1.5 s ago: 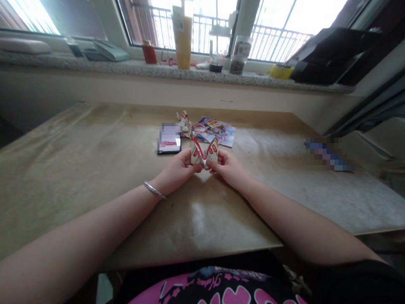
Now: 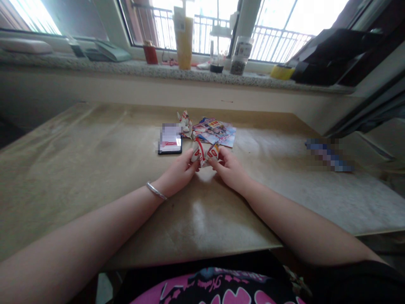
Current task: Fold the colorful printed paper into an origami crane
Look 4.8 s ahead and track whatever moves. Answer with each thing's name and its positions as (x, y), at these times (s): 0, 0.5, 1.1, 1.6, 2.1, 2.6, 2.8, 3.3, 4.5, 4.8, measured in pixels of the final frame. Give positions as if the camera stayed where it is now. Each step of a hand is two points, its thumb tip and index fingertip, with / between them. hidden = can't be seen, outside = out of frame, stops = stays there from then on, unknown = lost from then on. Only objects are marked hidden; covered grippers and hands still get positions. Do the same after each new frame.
folded colorful printed paper: (206, 155) (205, 157) (204, 160) (205, 162) (206, 163) (206, 165) (205, 167) (204, 164) (208, 160) (208, 161)
left hand: (201, 161)/(202, 162) (201, 157)/(198, 161) (202, 158)/(198, 161) (204, 163)/(203, 162) (204, 161)/(203, 160) (204, 161)/(203, 162) (205, 162)/(205, 160) (210, 166)/(211, 154) (199, 166)/(206, 164) (199, 168)/(207, 166)

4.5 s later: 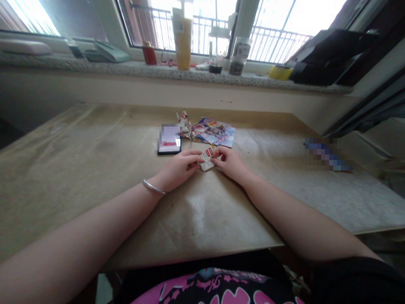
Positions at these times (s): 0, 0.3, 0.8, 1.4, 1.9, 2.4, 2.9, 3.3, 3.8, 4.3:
left hand: (198, 166)/(205, 164) (198, 168)/(207, 166) (198, 170)/(206, 169) (201, 172)/(209, 168) (198, 170)/(207, 168) (206, 163)/(203, 164) (203, 163)/(205, 163) (198, 168)/(204, 166) (196, 170)/(202, 167) (200, 172)/(208, 163)
right hand: (211, 161)/(213, 160) (210, 162)/(208, 160) (206, 170)/(206, 158) (209, 169)/(205, 170) (208, 162)/(204, 154) (207, 157)/(204, 154) (212, 158)/(207, 149) (215, 161)/(211, 148) (216, 160)/(210, 157) (210, 165)/(207, 156)

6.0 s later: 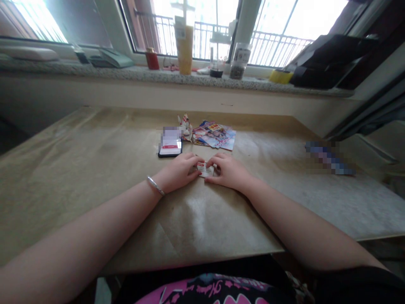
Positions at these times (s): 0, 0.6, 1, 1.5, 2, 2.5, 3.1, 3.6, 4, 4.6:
left hand: (200, 172)/(204, 164) (201, 173)/(200, 172) (199, 167)/(197, 168) (193, 168)/(190, 172) (192, 166)/(190, 169) (195, 167)/(193, 169) (194, 168)/(196, 168) (200, 169)/(200, 169) (195, 168)/(194, 171) (191, 167)/(191, 169)
right hand: (206, 180)/(207, 169) (214, 170)/(212, 170) (215, 167)/(213, 168) (217, 169)/(217, 171) (216, 167)/(216, 168) (213, 168)/(209, 165) (212, 168)/(209, 163) (207, 170)/(207, 170) (213, 169)/(212, 170) (219, 170)/(216, 170)

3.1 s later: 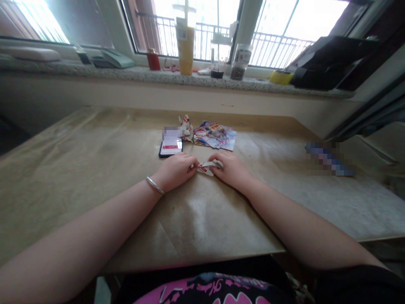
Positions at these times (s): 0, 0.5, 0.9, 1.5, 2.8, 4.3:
right hand: (213, 168)/(210, 163) (208, 170)/(207, 170) (213, 170)/(213, 170) (219, 170)/(216, 171) (219, 170)/(219, 170) (213, 171)/(213, 170)

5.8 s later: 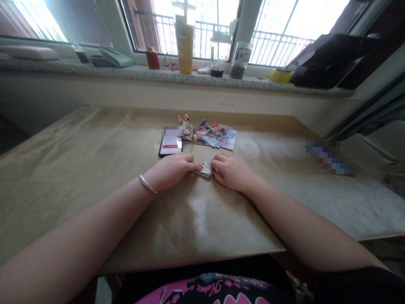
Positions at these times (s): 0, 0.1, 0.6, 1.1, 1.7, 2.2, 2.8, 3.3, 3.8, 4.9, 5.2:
right hand: (215, 172)/(213, 172) (213, 174)/(211, 174) (208, 174)/(207, 169) (208, 172)/(204, 171) (209, 169)/(200, 162) (207, 166)/(200, 156) (205, 164)/(199, 155) (208, 167)/(206, 167) (209, 174)/(210, 173) (207, 169)/(201, 165) (206, 165)/(199, 157)

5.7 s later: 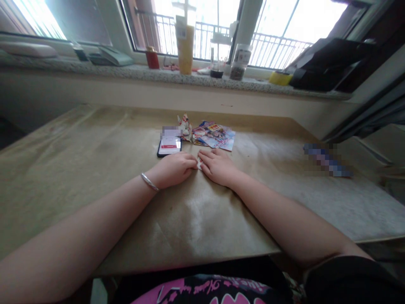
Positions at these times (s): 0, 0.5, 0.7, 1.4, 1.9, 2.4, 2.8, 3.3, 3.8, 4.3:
left hand: (190, 169)/(196, 171) (193, 170)/(195, 171) (193, 170)/(199, 170) (197, 169)/(195, 171) (200, 170)/(199, 167) (198, 169)/(197, 163) (195, 166)/(196, 163) stops
right hand: (200, 165)/(198, 155) (205, 172)/(204, 166) (209, 171)/(205, 165) (212, 175)/(208, 172) (205, 170)/(205, 162) (206, 171)/(206, 158) (207, 167)/(205, 164) stops

